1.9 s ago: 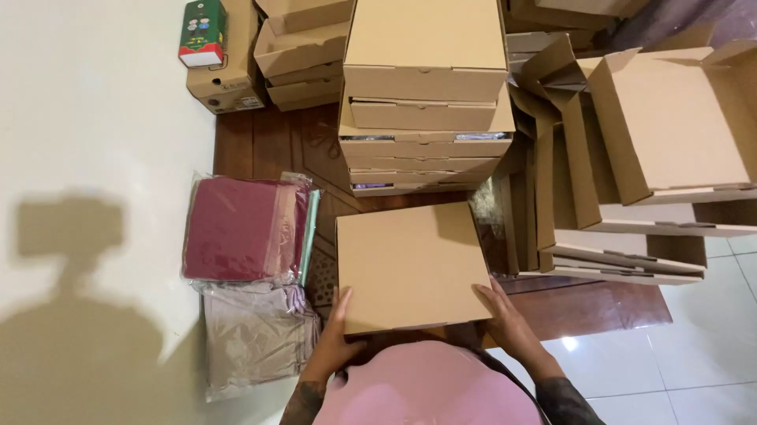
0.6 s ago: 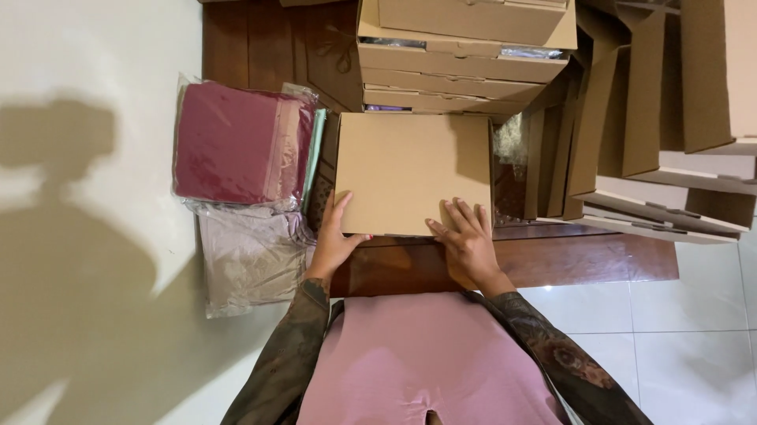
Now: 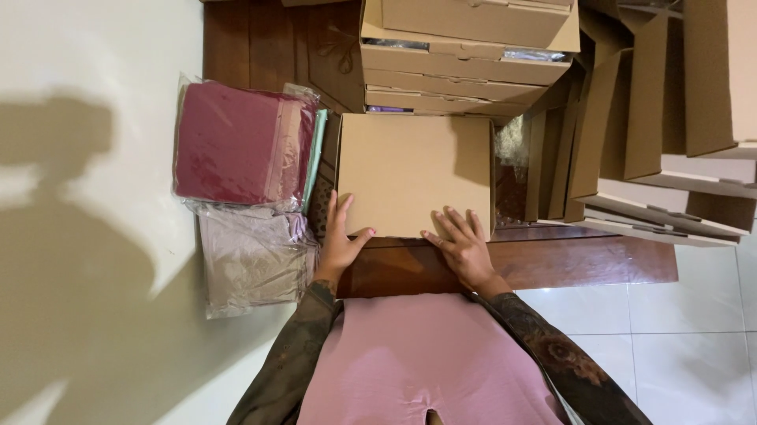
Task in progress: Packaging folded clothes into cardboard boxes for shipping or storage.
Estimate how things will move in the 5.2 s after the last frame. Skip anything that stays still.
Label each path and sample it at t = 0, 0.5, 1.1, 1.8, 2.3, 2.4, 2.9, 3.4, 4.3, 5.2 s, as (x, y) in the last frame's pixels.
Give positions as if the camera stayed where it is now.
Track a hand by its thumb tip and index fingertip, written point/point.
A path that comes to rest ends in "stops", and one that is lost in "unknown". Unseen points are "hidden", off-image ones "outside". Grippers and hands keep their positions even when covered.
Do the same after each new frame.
large closed cardboard box: (415, 176) (419, 173) (437, 156) (430, 175) (420, 171) (453, 170) (453, 170) (453, 170) (453, 170) (404, 252)
pair of smaller closed cardboard boxes: (473, 18) (473, 18) (473, 18) (473, 18) (473, 18) (473, 18) outside (436, 104) (420, 177) (416, 222)
left hand: (374, 230)/(350, 194) (349, 223)/(336, 196) (359, 162)/(337, 137) (352, 141)/(332, 118) (352, 189)/(326, 168) (349, 171)/(318, 145) outside (344, 187)/(342, 148) (357, 210)/(327, 182) (335, 231)/(337, 227)
right hand: (441, 243)/(423, 232) (468, 223)/(472, 199) (481, 157)/(490, 142) (467, 146)/(478, 139) (478, 158)/(490, 142) (516, 129)/(519, 115) outside (531, 178)/(526, 128) (472, 199)/(504, 161) (499, 183)/(488, 172)

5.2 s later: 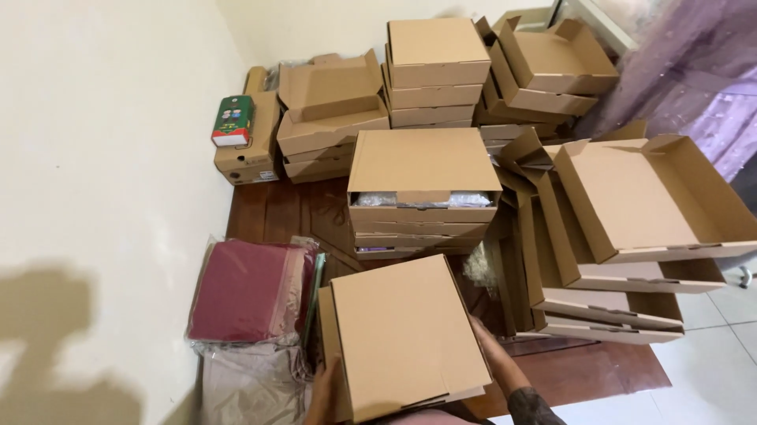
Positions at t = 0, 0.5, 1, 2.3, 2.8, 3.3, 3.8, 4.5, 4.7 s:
large closed cardboard box: (396, 345) (383, 296) (417, 170) (412, 156) (406, 164) stops
pair of smaller closed cardboard boxes: (408, 335) (396, 256) (426, 94) (413, 88) stops
left hand: (335, 353)/(336, 351) (287, 284)/(293, 259) (341, 132)/(348, 136) (340, 169)/(340, 165) (378, 203)/(352, 192) (388, 202)/(363, 197) (387, 202)/(362, 199) (393, 204)/(388, 200) (390, 204)/(380, 215)
right hand: (472, 294)/(464, 288) (495, 252)/(476, 248) (516, 122)/(496, 126) (434, 199)/(436, 198) (432, 197)/(433, 195) (433, 199)/(434, 198) (432, 202)/(434, 200) (434, 208)/(438, 205) (435, 207)/(435, 207)

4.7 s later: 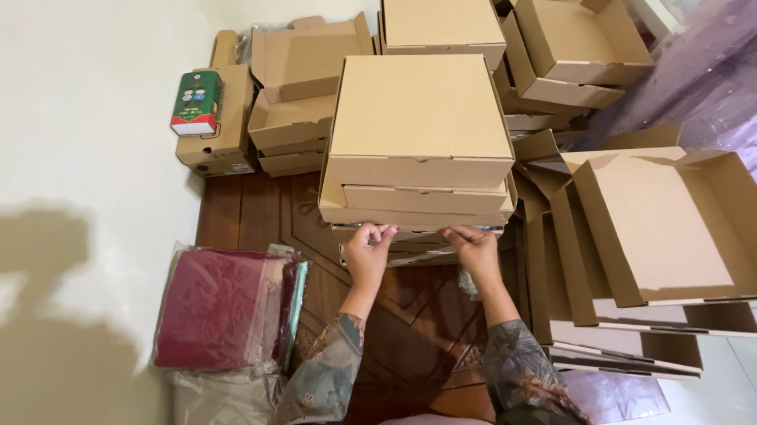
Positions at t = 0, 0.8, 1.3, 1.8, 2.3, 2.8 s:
pair of smaller closed cardboard boxes: (421, 124) (421, 124) (416, 111) (414, 123) (414, 125) (416, 138)
left hand: (393, 228)/(381, 242) (341, 234)/(334, 236) (331, 191)/(316, 173) (340, 201)/(318, 178) (343, 203)/(323, 183) (338, 206)/(324, 192)
right hand: (446, 231)/(446, 229) (448, 236)/(448, 237) (497, 192)/(505, 178) (493, 222)/(493, 211) (501, 213)/(500, 198) (503, 209)/(500, 197)

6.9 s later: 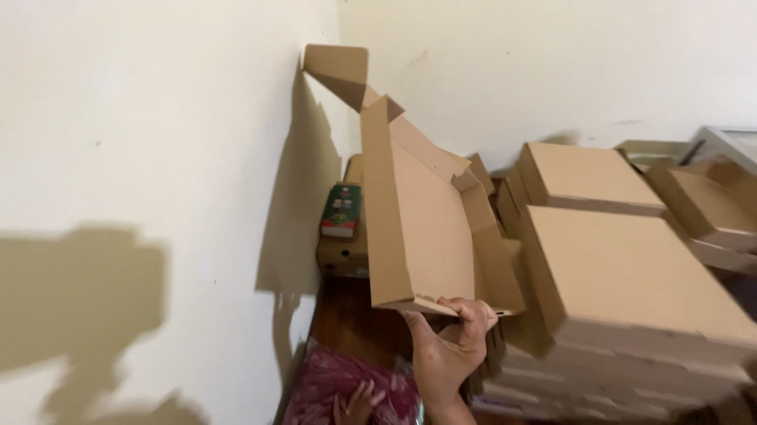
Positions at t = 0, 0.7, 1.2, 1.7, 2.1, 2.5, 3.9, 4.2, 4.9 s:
cardboard mailer box with hinged lid: (432, 224) (444, 416) outside outside outside outside stops
maroon garment in plastic bag: (349, 390) (349, 390) (349, 390) (349, 390) (349, 390) (349, 390) (350, 406) (344, 423) outside
left hand: (344, 419)/(346, 392) (324, 363)/(325, 344) outside/(330, 405) (434, 419)/(426, 412) (464, 423)/(439, 387) outside outside outside outside
right hand: (408, 310)/(441, 306) outside outside outside outside/(663, 422) outside (395, 402)/(411, 395) (379, 394)/(378, 392) outside

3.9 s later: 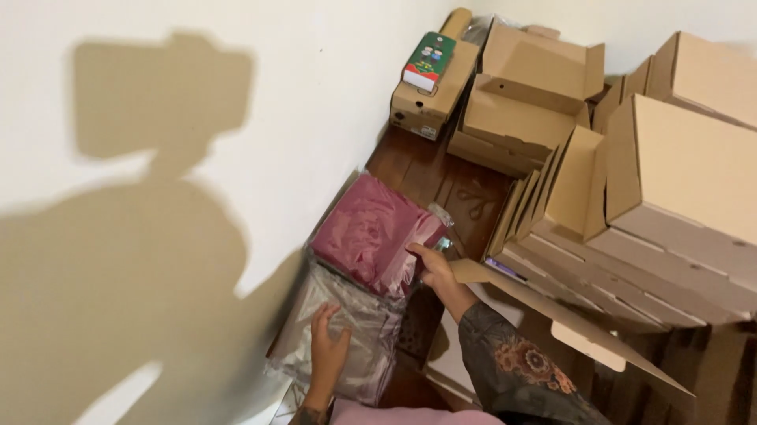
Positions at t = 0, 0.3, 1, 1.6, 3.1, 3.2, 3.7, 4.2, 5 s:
cardboard mailer box with hinged lid: (509, 342) (509, 342) (509, 342) (509, 342) (524, 357) (522, 355) (525, 356) (514, 350) (511, 344)
maroon garment in plastic bag: (373, 234) (364, 234) (422, 317) (538, 414) (576, 384) (576, 384) (576, 384) hidden hidden
left hand: (347, 328)/(338, 307) (350, 333)/(344, 311) (375, 358)/(372, 321) (440, 401)/(461, 380) (465, 300)/(466, 278) (465, 276)/(464, 261) (466, 282)/(472, 258) (441, 371)/(444, 326) (453, 385)/(449, 337)
right hand: (408, 243)/(424, 249) (398, 228)/(398, 231) (473, 316)/(466, 273) (537, 365)/(505, 318) (613, 406)/(638, 391) (632, 380)/(637, 368) (638, 368)/(636, 370) outside/(576, 412) outside/(519, 402)

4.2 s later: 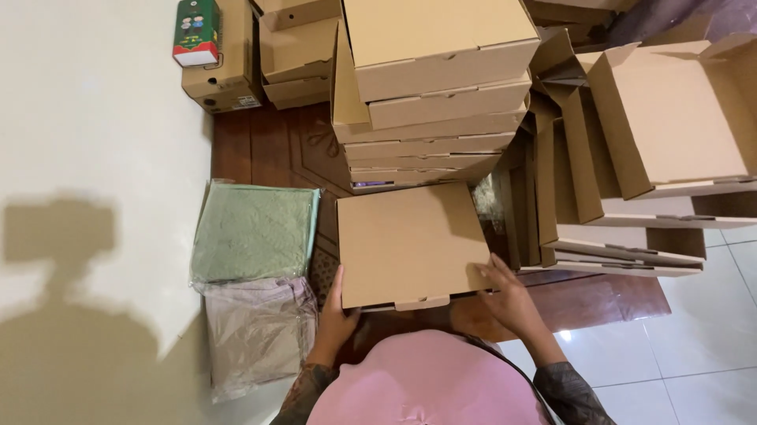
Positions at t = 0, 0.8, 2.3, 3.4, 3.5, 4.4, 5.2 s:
left hand: (361, 302)/(340, 265) (380, 306)/(354, 270) (400, 311)/(369, 276) (405, 308)/(416, 299) (405, 309)/(417, 300) (403, 312)/(418, 301) (408, 304)/(420, 296)
right hand: (481, 293)/(477, 263) (449, 302)/(440, 283) (440, 306)/(427, 293) (437, 303)/(434, 296) (437, 304)/(435, 297) (444, 308)/(445, 306) (444, 304)/(444, 301)

